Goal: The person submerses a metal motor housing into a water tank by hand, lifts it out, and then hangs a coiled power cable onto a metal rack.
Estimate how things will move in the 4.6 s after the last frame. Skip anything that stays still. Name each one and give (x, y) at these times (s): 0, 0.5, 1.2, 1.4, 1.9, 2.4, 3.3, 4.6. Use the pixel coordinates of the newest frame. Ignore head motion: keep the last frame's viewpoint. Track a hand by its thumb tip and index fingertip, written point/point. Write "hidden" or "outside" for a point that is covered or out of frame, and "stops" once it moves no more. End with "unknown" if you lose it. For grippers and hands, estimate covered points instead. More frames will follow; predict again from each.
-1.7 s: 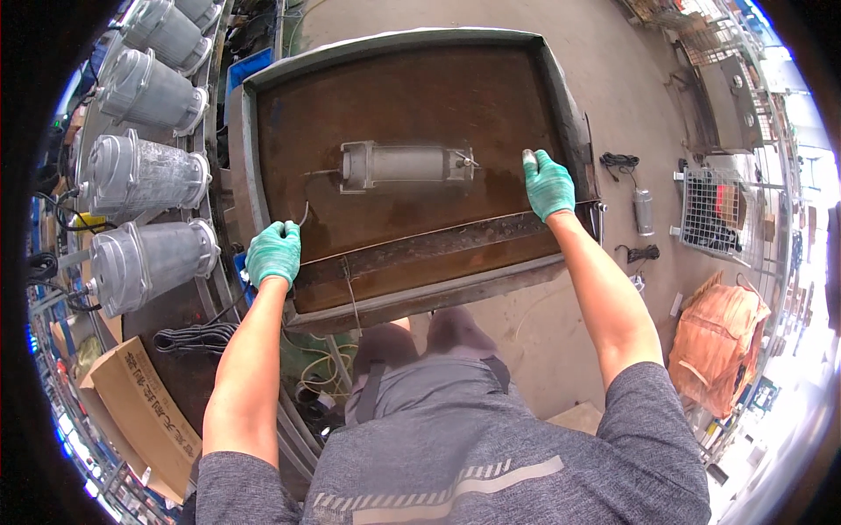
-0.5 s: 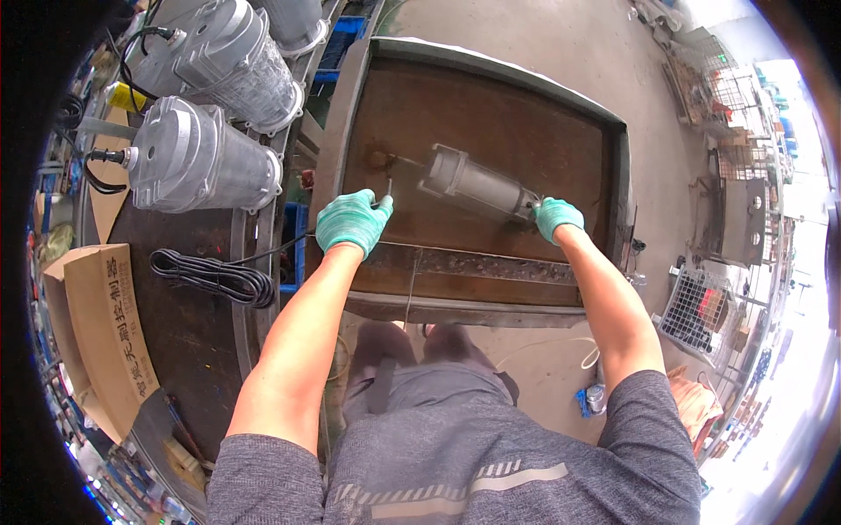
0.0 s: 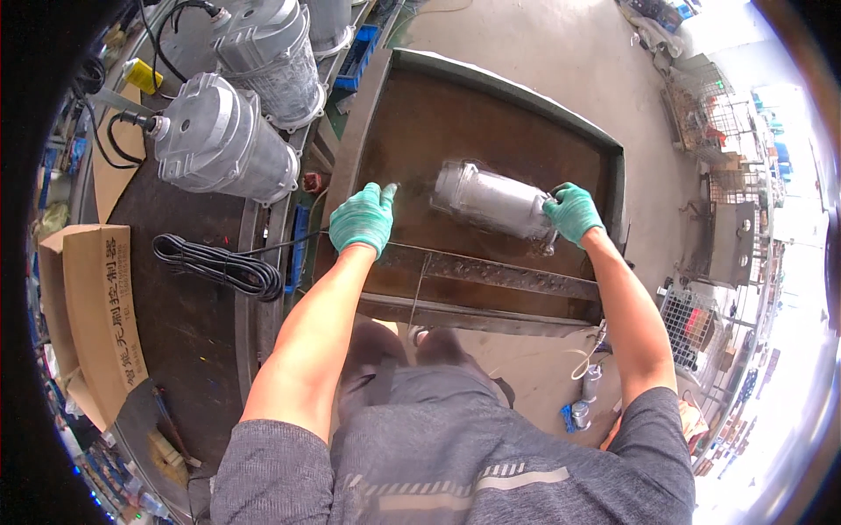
silver metal motor housing: (495, 203) (556, 225) (490, 309) (478, 309) (472, 303) (471, 301) (471, 304) (461, 293)
left hand: (392, 186)/(373, 202) (367, 180)/(350, 197) (207, 282)/(224, 302) (216, 301)/(231, 321) (318, 338)/(298, 312) (355, 286)/(352, 272) (355, 253)/(353, 265) (348, 255)/(351, 252)
right hand: (544, 200)/(553, 203) (620, 207)/(629, 212) (580, 297)/(581, 290) (561, 300)/(562, 295) (545, 291)/(546, 284) (542, 294)/(534, 282) (540, 293)/(532, 284) (532, 278)/(526, 268)

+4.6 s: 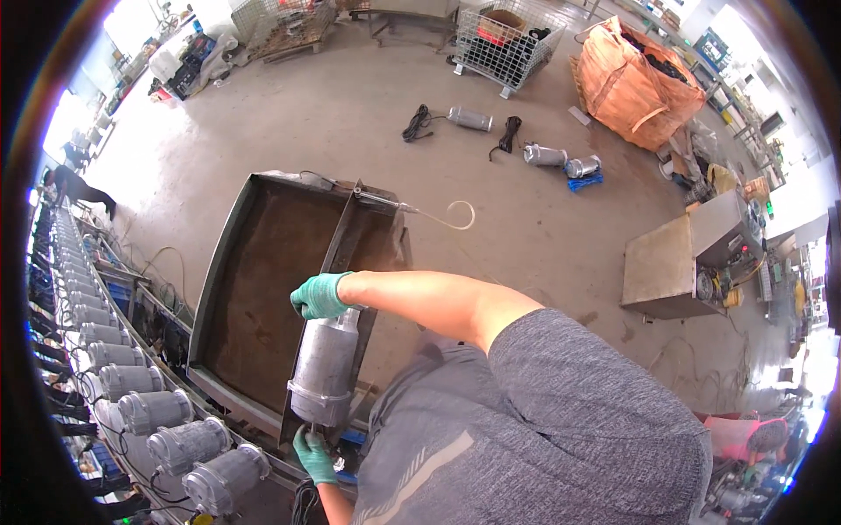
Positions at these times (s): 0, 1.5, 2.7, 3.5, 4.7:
small metal hand tool: hidden (307, 427) (314, 302) (321, 294) (314, 297)
left hand: (302, 430)/(305, 425) (301, 441)/(304, 436) (330, 405)/(299, 408) stops
right hand: (308, 313)/(303, 313) (318, 298)/(312, 301) (332, 299)/(327, 300) (338, 298)/(336, 282) (326, 291)/(314, 289)

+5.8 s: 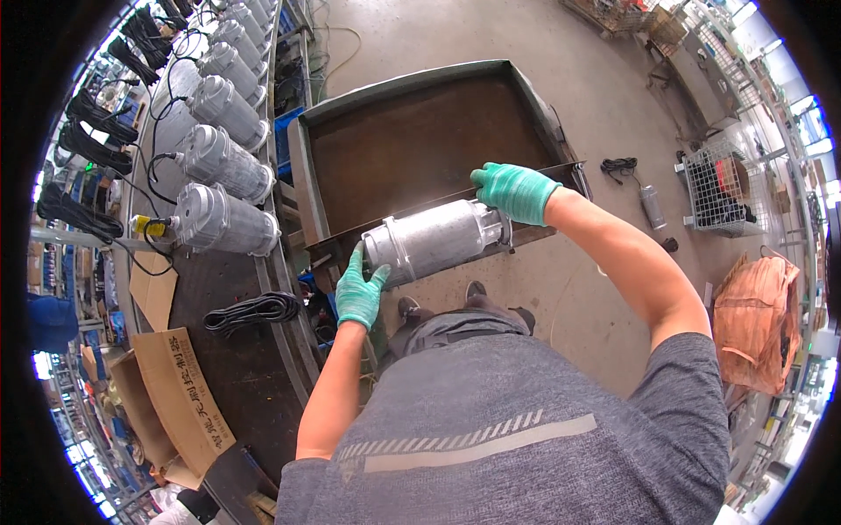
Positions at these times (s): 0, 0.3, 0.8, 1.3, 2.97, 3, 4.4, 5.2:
silver metal motor housing: (434, 240) (435, 239) (438, 239) (438, 239) (337, 442) (336, 448) (334, 490) (334, 490)
coiled black power cable: (252, 311) (252, 311) (252, 311) (258, 310) outside outside outside outside
small metal hand tool: (478, 192) (525, 160) (582, 216) hidden hidden hidden hidden hidden
left hand: (388, 269)/(359, 241) (387, 270)/(360, 242) (319, 283)/(299, 273) (268, 295)/(273, 318) unknown
right hand: (498, 200)/(491, 199) (539, 160)/(537, 155) (589, 202)/(589, 204) (598, 207)/(595, 212) (379, 409)/(379, 416) (376, 419)/(376, 425) (369, 445)/(370, 439) (433, 307)/(438, 312)

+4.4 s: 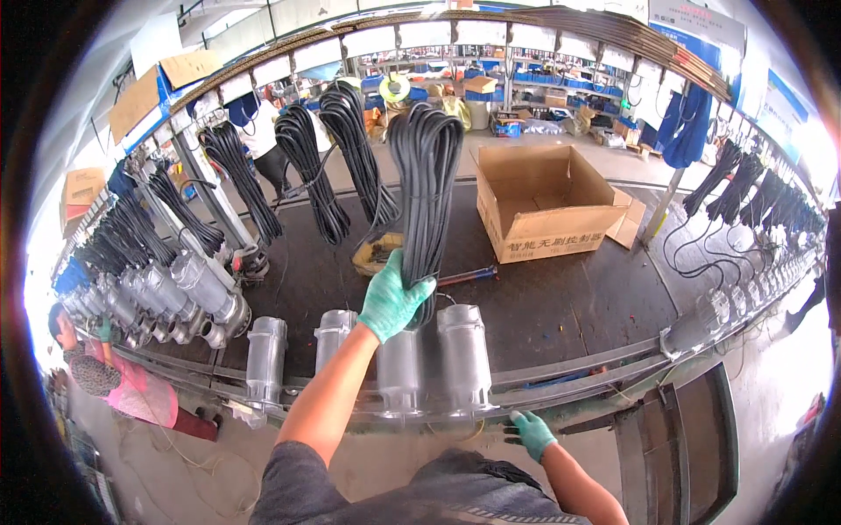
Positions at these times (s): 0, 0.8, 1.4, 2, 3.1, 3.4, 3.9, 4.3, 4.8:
coiled black power cable: (424, 197) (455, 137) (449, 143) (452, 153) stops
coiled black power cable: (711, 177) (711, 177) (711, 177) (711, 177) (709, 177) (714, 153) (624, 267) (613, 280) (613, 280)
left hand: (432, 279)/(417, 254) (458, 197)/(430, 180) (438, 186)/(417, 172) (538, 252)/(530, 233) (694, 209)/(688, 196) (697, 188)/(690, 175) (616, 282)/(612, 264) (699, 286)/(694, 284) (722, 289)/(711, 308)
right hand: (513, 415)/(508, 414) (607, 475)/(599, 478) outside outside outside outside outside outside outside

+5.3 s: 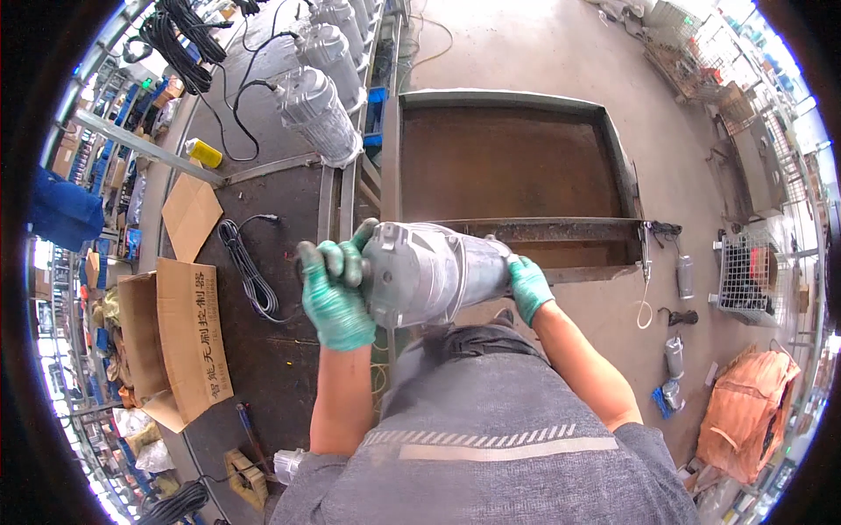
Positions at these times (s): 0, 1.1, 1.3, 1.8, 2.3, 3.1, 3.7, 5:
silver metal motor housing: (434, 273) (508, 258) (505, 257) (506, 257) (502, 257) (509, 257) stops
small metal hand tool: hidden hidden hidden hidden (638, 255) (581, 234) stops
left hand: (300, 245)/(336, 273) (428, 253)/(431, 274) (432, 258)/(428, 266) (459, 263)/(447, 229) (457, 263)/(445, 229) (463, 264)/(450, 229) stops
right hand: (511, 255)/(500, 256) (577, 234)/(581, 241) (576, 234)/(580, 240) (616, 275)/(625, 270) (634, 266)/(638, 265) (589, 251)/(583, 244) (592, 248)/(595, 248) (587, 244)/(592, 242)

